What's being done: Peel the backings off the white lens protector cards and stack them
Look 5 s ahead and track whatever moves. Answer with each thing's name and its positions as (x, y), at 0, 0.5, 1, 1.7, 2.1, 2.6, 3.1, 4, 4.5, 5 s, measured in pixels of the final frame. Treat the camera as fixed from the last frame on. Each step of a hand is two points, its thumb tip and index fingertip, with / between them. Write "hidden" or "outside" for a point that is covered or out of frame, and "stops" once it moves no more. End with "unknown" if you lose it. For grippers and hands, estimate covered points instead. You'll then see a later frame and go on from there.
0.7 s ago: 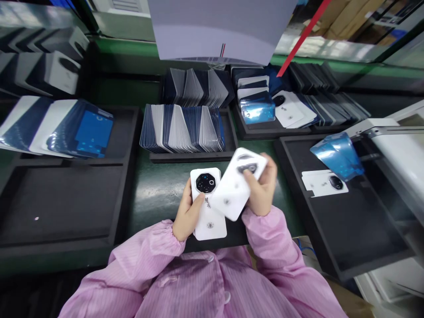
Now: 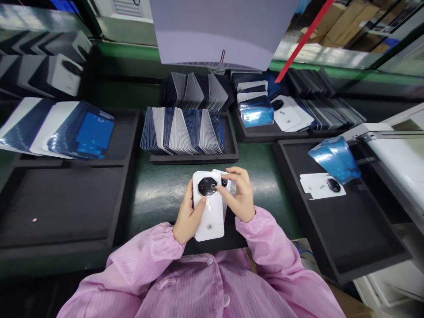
white card with black lens: (209, 206) (209, 205) (209, 206) (208, 204) (208, 205) (208, 204) (208, 205) (240, 183) (220, 196) (220, 196)
left hand: (205, 195)/(195, 176) (206, 200)/(195, 177) (204, 194)/(196, 177) (202, 194)/(193, 176) (203, 195)/(194, 176) (203, 194)/(194, 176) (202, 194)/(195, 176) (199, 189)/(191, 175) (205, 196)/(196, 177) (207, 196)/(198, 178)
right hand: (218, 185)/(222, 178) (217, 185)/(221, 181) (213, 198)/(212, 203) (214, 211)/(213, 214) (214, 210)/(213, 208) (214, 210)/(213, 208) (210, 200)/(211, 183) (248, 170)/(254, 162) (219, 186)/(223, 180) (216, 195)/(215, 199)

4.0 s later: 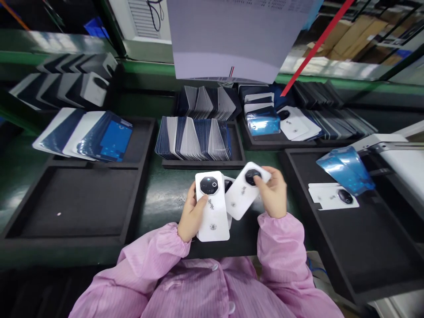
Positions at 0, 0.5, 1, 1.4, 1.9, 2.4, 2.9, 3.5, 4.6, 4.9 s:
white card with black lens: (246, 190) (226, 201) (226, 201) (226, 201) (226, 201) (226, 201) (226, 201) (226, 201) hidden hidden
white card with black lens: (212, 207) (216, 211) (217, 212) (215, 209) (215, 209) (215, 209) (215, 209) (267, 183) (227, 203) (227, 203)
left hand: (207, 193)/(200, 180) (213, 200)/(204, 182) (214, 200)/(206, 183) (211, 198)/(204, 182) (211, 198)/(203, 182) (212, 197)/(203, 181) (212, 199)/(203, 182) (209, 196)/(202, 181) (216, 202)/(210, 184) (214, 202)/(207, 184)
right hand: (255, 177)/(261, 170) (227, 191)/(230, 186) (224, 200)/(223, 204) (221, 212)/(219, 209) (220, 212)/(218, 208) (221, 210)/(217, 208) (220, 201)/(227, 180) (279, 175)/(294, 167) (226, 197)/(226, 200) (226, 195)/(227, 185)

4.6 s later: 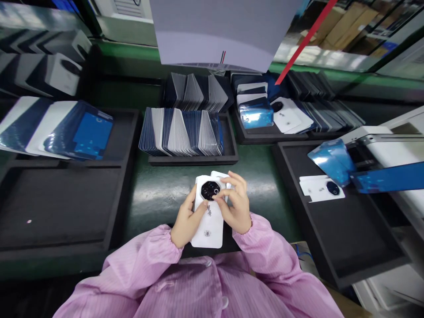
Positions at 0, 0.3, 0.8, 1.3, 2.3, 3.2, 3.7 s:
stack of white phone back cards: (207, 211) (207, 209) (207, 209) (208, 207) (202, 205) stops
white card with black lens: (208, 212) (208, 210) (209, 209) (209, 206) (205, 204) stops
left hand: (207, 200)/(201, 181) (206, 200)/(198, 181) (207, 200)/(199, 180) (206, 197)/(196, 177) (201, 199)/(188, 177) (199, 193)/(192, 175) (198, 192)/(192, 173)
right hand: (217, 195)/(217, 198) (217, 192)/(218, 182) (219, 191)/(225, 180) (214, 200)/(223, 168) (208, 184)/(210, 186) (207, 206)/(207, 208) (206, 207)/(206, 209)

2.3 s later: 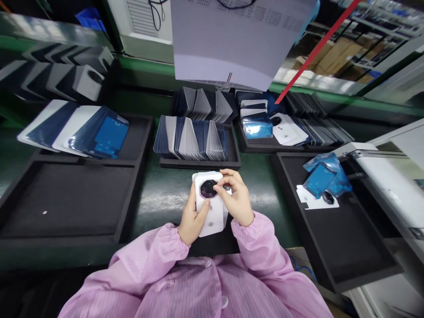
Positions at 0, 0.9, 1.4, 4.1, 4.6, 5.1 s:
white card with black lens: (210, 205) (208, 205) (208, 204) (221, 203) stops
left hand: (207, 199)/(195, 179) (206, 193)/(200, 177) (206, 192)/(200, 175) (209, 204)/(206, 185) (204, 193)/(195, 177) (205, 197)/(195, 177)
right hand: (215, 185)/(217, 187) (214, 205)/(214, 207) (213, 206)/(214, 207) unknown

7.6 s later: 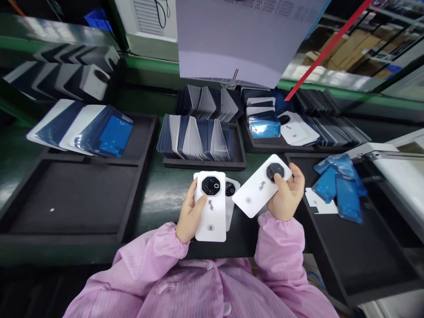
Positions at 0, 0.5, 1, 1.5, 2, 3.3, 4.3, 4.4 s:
white card with black lens: (262, 185) (226, 206) (226, 206) (226, 206) (226, 206) (226, 206) hidden hidden
white card with black lens: (211, 207) (212, 207) (215, 207) (212, 205) (212, 206) (238, 195) (227, 207) (227, 207)
left hand: (206, 193)/(197, 178) (209, 196)/(199, 178) (214, 203)/(207, 182) (209, 196)/(199, 177) (209, 196)/(199, 177) (205, 192)/(195, 176) (212, 200)/(205, 180) (211, 197)/(204, 179)
right hand: (272, 175)/(285, 165) (228, 186)/(232, 179) (226, 191)/(228, 194) (218, 210)/(215, 214) (217, 211)/(215, 212) (240, 185)/(252, 166) (224, 195)/(226, 197) (221, 200)/(221, 204)

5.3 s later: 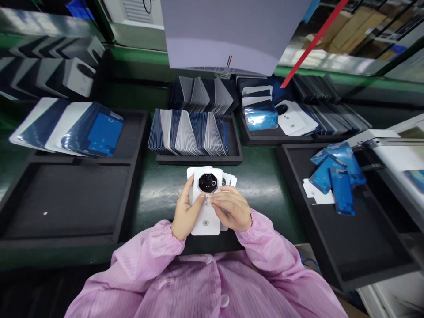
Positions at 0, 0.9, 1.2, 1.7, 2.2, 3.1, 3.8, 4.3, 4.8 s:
white card with black lens: (207, 202) (256, 184) (222, 201) (222, 201) (222, 201) (222, 201) (222, 201) hidden hidden
white card with black lens: hidden (205, 200) (202, 199) (209, 205) (209, 205) (206, 202) (210, 205) (233, 195) (222, 204)
left hand: (205, 192)/(196, 173) (203, 190)/(192, 172) (201, 187)/(186, 168) (209, 199)/(195, 176) (207, 195)/(196, 175) (203, 192)/(194, 172) (208, 196)/(196, 176) (200, 189)/(187, 172) unknown
right hand: (214, 204)/(210, 204) (263, 170)/(276, 161) (225, 184)/(228, 173) (220, 188)/(222, 183) (217, 198)/(217, 201) (216, 204)/(214, 207) (214, 193)/(224, 168) (238, 178)/(244, 166) (222, 185)/(225, 184)

